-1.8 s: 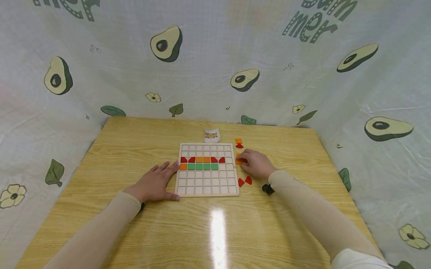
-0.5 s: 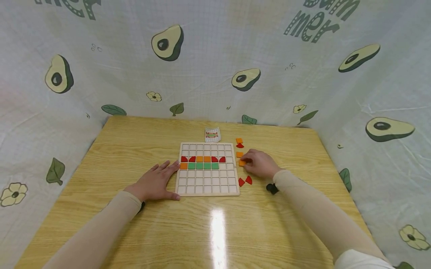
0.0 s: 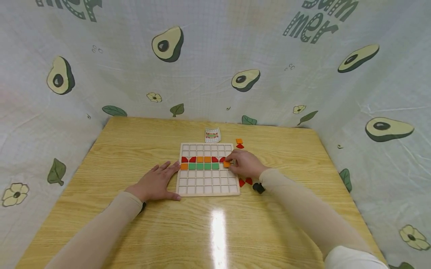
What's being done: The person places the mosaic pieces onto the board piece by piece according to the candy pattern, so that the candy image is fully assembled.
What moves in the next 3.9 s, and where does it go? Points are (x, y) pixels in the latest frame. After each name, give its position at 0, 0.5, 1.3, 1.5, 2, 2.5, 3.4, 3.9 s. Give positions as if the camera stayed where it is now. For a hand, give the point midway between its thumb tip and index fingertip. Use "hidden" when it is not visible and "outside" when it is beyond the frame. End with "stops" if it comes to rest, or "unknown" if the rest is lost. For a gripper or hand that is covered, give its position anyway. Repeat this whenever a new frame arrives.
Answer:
right hand: (229, 166) (225, 167) (233, 164) (243, 161) (249, 161) (251, 162) (247, 165) (247, 165)

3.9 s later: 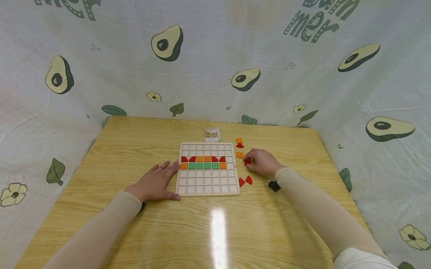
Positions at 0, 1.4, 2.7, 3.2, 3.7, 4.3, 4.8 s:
red quarter-circle tile: (247, 161) (184, 173) stops
right hand: (247, 165) (182, 174) (215, 173) (249, 181) (250, 179) stops

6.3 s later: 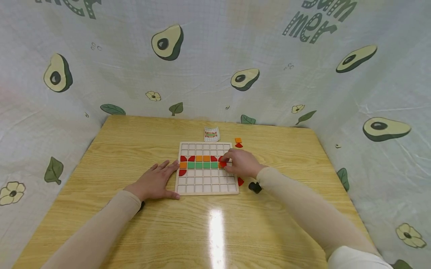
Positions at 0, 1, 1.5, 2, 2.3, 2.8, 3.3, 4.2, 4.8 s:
red quarter-circle tile: (223, 163) (191, 172) stops
right hand: (224, 167) (190, 175) (192, 175) (229, 176) (243, 181) (246, 165) (241, 156) (246, 160) (241, 161)

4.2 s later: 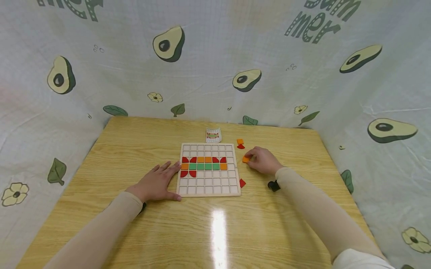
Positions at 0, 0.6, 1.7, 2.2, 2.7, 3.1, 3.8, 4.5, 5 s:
orange square tile: (246, 159) (240, 160) (201, 173) stops
orange square tile: (240, 141) (240, 141) (240, 141) (240, 141) (240, 141) (240, 141) (239, 141) (245, 145) (248, 149)
right hand: (248, 162) (243, 162) (202, 175) (209, 172) (240, 154) (245, 144) (244, 140) (249, 145) (250, 150)

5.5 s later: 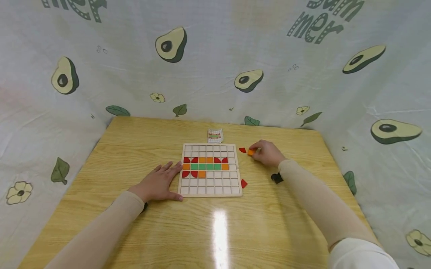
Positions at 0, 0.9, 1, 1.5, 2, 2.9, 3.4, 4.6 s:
orange square tile: (251, 152) (210, 173) stops
right hand: (252, 154) (210, 175) (210, 175) (211, 175) (237, 176) (246, 183) stops

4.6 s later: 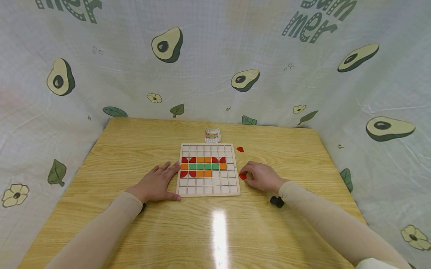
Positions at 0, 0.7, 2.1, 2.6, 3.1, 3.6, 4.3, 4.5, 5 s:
red quarter-circle tile: (243, 176) (245, 176) (247, 177) (246, 177) (247, 177) (244, 174) (216, 172) stops
right hand: (244, 179) (246, 179) (247, 180) (246, 181) (246, 180) (243, 177) (214, 176) (214, 176) (221, 171)

